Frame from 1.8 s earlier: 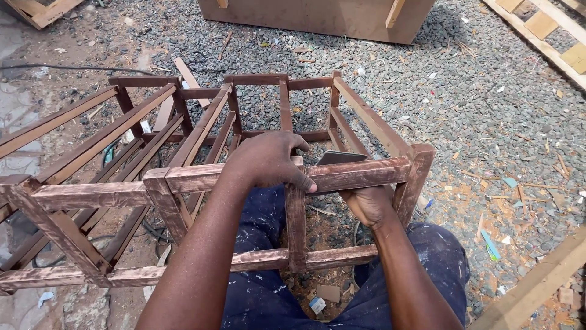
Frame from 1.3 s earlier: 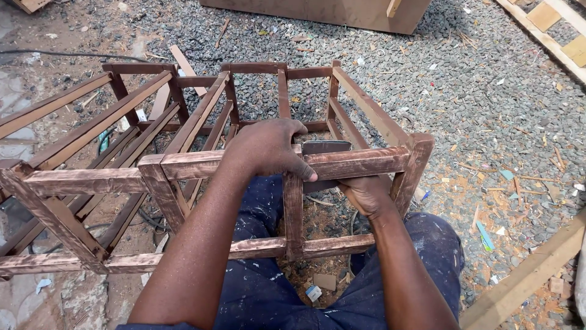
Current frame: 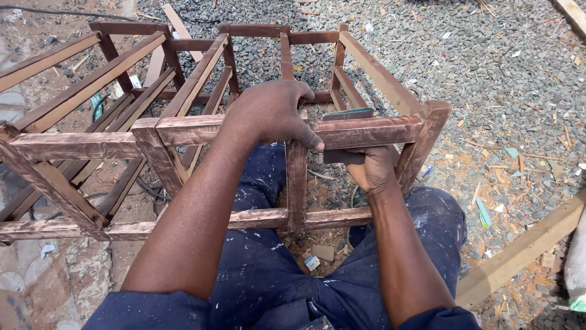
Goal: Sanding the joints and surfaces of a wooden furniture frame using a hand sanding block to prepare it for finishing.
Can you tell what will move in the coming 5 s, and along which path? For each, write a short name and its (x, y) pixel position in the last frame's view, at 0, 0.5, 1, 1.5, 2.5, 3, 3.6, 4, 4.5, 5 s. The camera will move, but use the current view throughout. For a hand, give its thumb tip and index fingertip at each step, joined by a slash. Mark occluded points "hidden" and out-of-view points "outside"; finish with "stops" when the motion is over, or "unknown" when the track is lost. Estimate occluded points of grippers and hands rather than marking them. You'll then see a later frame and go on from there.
dark sanding block with teal edge: (346, 136) (334, 134) (329, 137) (334, 138) (328, 133) (331, 129) (332, 135) (334, 129) (333, 129) (331, 143)
left hand: (315, 151)/(308, 102) (318, 151)/(306, 104) (317, 151)/(292, 120) (317, 153)/(294, 118) (320, 147)/(281, 130) (320, 152)/(294, 117) (325, 151)/(297, 104) (324, 151)/(298, 104) (327, 153)/(303, 106) (324, 149)/(300, 104)
right hand: (352, 150)/(352, 124) (341, 146)/(338, 124) (340, 154)/(336, 129) (343, 156)/(338, 125) (326, 153)/(323, 134) (329, 151)/(328, 122) (330, 158)/(330, 131) (330, 151)/(333, 124) (336, 151)/(338, 121) (327, 163)/(330, 133)

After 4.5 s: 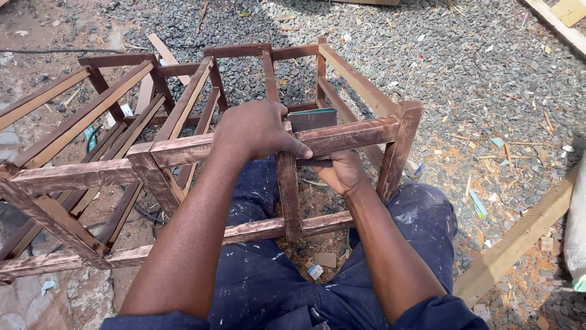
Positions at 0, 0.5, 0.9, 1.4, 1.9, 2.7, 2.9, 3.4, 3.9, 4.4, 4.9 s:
dark sanding block with teal edge: (313, 137) (313, 150) (317, 134) (314, 145) (355, 142) (317, 151) (319, 147) (322, 144) (314, 142) (341, 136) (315, 141)
right hand: (318, 157)/(317, 129) (310, 169)/(310, 141) (319, 157)/(319, 131) (310, 168)/(315, 141) (348, 159)/(354, 135) (323, 169)/(325, 144) (323, 168)/(326, 139) (328, 165)/(330, 137) (320, 161)/(319, 136) (342, 152)/(345, 130) (321, 160)/(318, 139)

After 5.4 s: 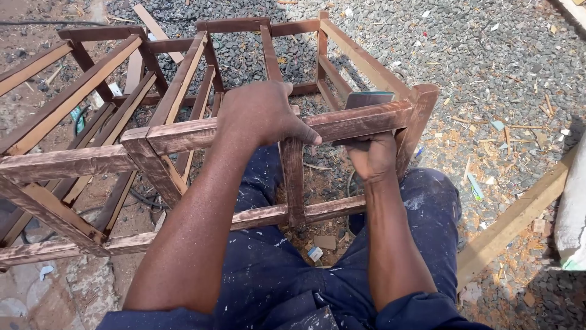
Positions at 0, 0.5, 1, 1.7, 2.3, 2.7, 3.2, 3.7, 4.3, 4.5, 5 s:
dark sanding block with teal edge: (364, 118) (321, 125) (327, 151) (359, 152) (360, 133) (370, 123) (344, 126) (359, 125) (346, 128) (358, 118) (387, 107)
brown wooden furniture frame: (186, 123) (188, 122) (189, 124) (212, 123) (225, 120) (221, 121) (213, 118) (208, 122) (220, 122) (227, 118) (235, 111)
left hand: (316, 144)/(286, 93) (319, 145)/(286, 94) (319, 144)/(286, 94) (350, 125)/(343, 119) (369, 121)/(359, 113) (327, 130)/(327, 117) (331, 131)/(311, 89) (334, 130)/(309, 85) (348, 118)/(331, 101) (376, 100)/(359, 106) (393, 99)/(377, 113)
right hand: (364, 129)/(373, 133) (330, 146)/(327, 124) (335, 158)/(333, 126) (363, 162)/(362, 137) (361, 142)/(370, 124) (368, 139)/(382, 122) (343, 148)/(353, 132) (349, 144)/(359, 130) (345, 146)/(352, 122) (358, 137)/(367, 111) (476, 98)/(450, 108)

